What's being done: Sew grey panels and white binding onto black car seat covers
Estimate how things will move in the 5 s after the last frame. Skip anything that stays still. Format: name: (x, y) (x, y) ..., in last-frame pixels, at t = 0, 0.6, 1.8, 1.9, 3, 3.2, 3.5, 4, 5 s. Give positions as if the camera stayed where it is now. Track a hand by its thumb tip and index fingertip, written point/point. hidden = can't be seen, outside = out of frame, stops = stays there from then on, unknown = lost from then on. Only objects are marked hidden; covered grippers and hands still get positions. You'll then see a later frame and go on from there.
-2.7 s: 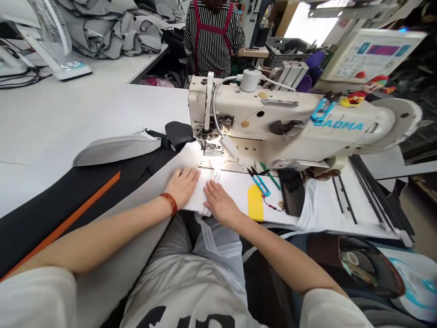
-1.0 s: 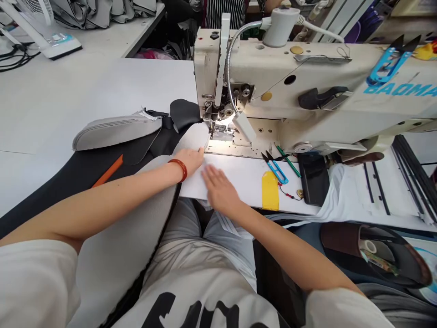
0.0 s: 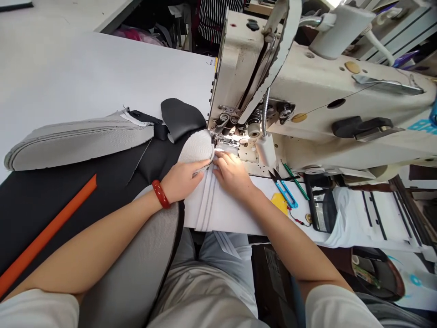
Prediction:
white binding tape: (207, 199) (208, 201) (207, 206) (209, 207) (215, 203) stops
blue thread snips: (284, 190) (284, 190) (284, 190) (284, 190) (284, 190) (284, 190) (277, 181) (222, 166) (217, 162)
left hand: (202, 172)/(209, 161) (201, 178)/(209, 164) (208, 174)/(208, 174) (209, 174)/(210, 174) (207, 162)/(212, 156) (207, 159)/(210, 157) (204, 159)/(207, 156) stops
right hand: (215, 168)/(213, 165) (218, 167)/(213, 159) (218, 165)/(210, 159) (220, 165)/(210, 161) (216, 160)/(212, 157) (229, 164)/(224, 163) (280, 189)/(277, 185) (221, 171)/(220, 165) (217, 166)/(215, 168)

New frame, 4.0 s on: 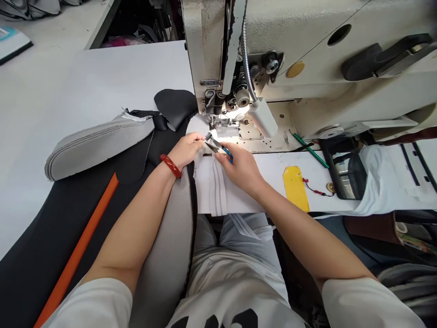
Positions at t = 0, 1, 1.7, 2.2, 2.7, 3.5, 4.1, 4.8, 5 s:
white binding tape: (218, 187) (218, 187) (207, 182) (204, 181) stops
black car seat cover with grey panels and orange stripe: (123, 202) (123, 200) (123, 199) (125, 199) (127, 195) stops

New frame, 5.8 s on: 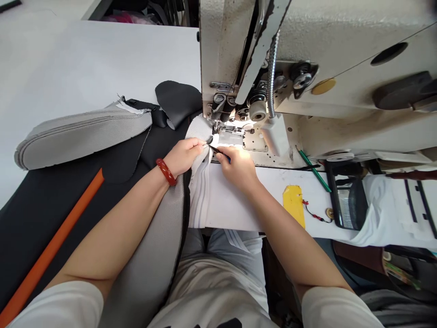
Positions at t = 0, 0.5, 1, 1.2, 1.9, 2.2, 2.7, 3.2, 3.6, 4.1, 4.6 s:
white binding tape: (199, 193) (201, 193) (200, 193) (201, 193) (200, 193) (202, 193) (201, 192) (202, 192) (204, 191) (203, 191) (212, 199)
blue thread snips: (219, 152) (220, 153) (222, 153) (221, 152) (220, 151) (220, 151) (220, 150) (221, 150) (221, 151) (218, 151) (267, 170)
left hand: (204, 147)/(209, 152) (205, 148)/(207, 152) (207, 148)/(210, 150) (206, 148)/(209, 151) (207, 148)/(210, 150) (209, 149)/(211, 151) (206, 148)/(209, 145) (206, 149)/(210, 149) (212, 147)/(206, 149) (206, 144)/(205, 149) (211, 170)/(211, 158)
right hand: (220, 155)/(214, 155) (220, 155)/(215, 154) (222, 156)/(218, 155) (222, 155)/(218, 155) (222, 155)/(219, 157) (222, 154)/(219, 157) (223, 154)/(219, 155) (223, 154)/(219, 154) (226, 157)/(223, 154) (223, 153)/(219, 152) (231, 172)/(229, 162)

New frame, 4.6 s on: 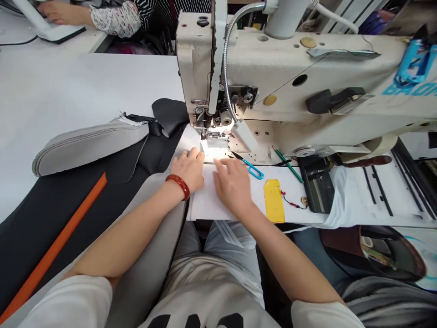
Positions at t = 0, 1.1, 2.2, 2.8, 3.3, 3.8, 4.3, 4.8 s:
black car seat cover with grey panels and orange stripe: (115, 202) (113, 213) (118, 202) (110, 239) (117, 223) (119, 222) (120, 214) (126, 210)
left hand: (200, 170)/(200, 161) (194, 168)/(204, 161) (200, 158)/(200, 157) (202, 177)/(202, 170) (197, 177)/(204, 170) (196, 172)/(203, 165) (200, 166)/(202, 164) (200, 160)/(200, 157)
right hand: (216, 170)/(215, 162) (208, 170)/(203, 163) (198, 225)/(193, 218) (184, 250)/(186, 255) (206, 179)/(201, 165) (210, 177)/(207, 167) (209, 171)/(203, 155) (201, 218)/(195, 222)

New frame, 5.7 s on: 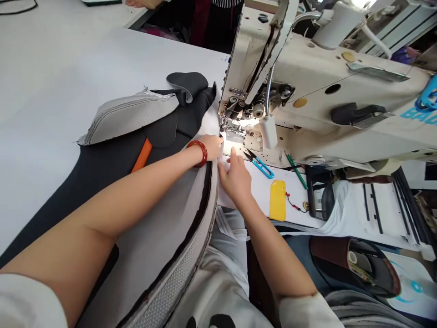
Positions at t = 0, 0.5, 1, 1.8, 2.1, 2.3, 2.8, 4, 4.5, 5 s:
white binding tape: (223, 187) (219, 177) (218, 184) (216, 177) (211, 167) (211, 167) (211, 167) (215, 187) (206, 190) (209, 181)
black car seat cover with grey panels and orange stripe: (140, 196) (138, 192) (142, 191) (150, 180) (112, 197) (89, 196) (117, 182) (130, 178) (136, 175) (145, 171)
left hand: (214, 150)/(220, 144) (214, 149)/(219, 148) (217, 147)/(216, 150) (219, 141)/(216, 139) (187, 148)/(197, 143) (190, 115)/(192, 117) (171, 135)/(181, 129) (218, 144)/(210, 146) (208, 147)/(213, 146) (214, 151)/(213, 151)
right hand: (222, 165)/(228, 151) (219, 161)/(223, 151) (218, 161)/(220, 142) (196, 218)/(191, 214) (194, 172)/(187, 170) (193, 146)/(187, 150) (203, 145)/(196, 152) (197, 155)/(199, 163) (199, 160)/(197, 146) (216, 153)/(218, 138)

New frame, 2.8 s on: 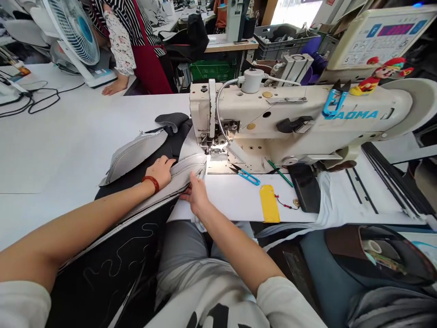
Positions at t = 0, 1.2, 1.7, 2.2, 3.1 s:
white binding tape: (204, 187) (212, 204) (205, 209) (207, 200) (206, 200)
black car seat cover with grey panels and orange stripe: (130, 219) (140, 213) (144, 209) (151, 204) (151, 218)
left hand: (167, 169)/(175, 162) (205, 167)/(200, 170) (198, 172)/(203, 170) (204, 174)/(205, 173) (210, 173)/(210, 165)
right hand: (193, 172)/(189, 178) (190, 181)/(192, 187) (192, 185)/(189, 174) (206, 174)/(206, 162) (137, 289)/(139, 260)

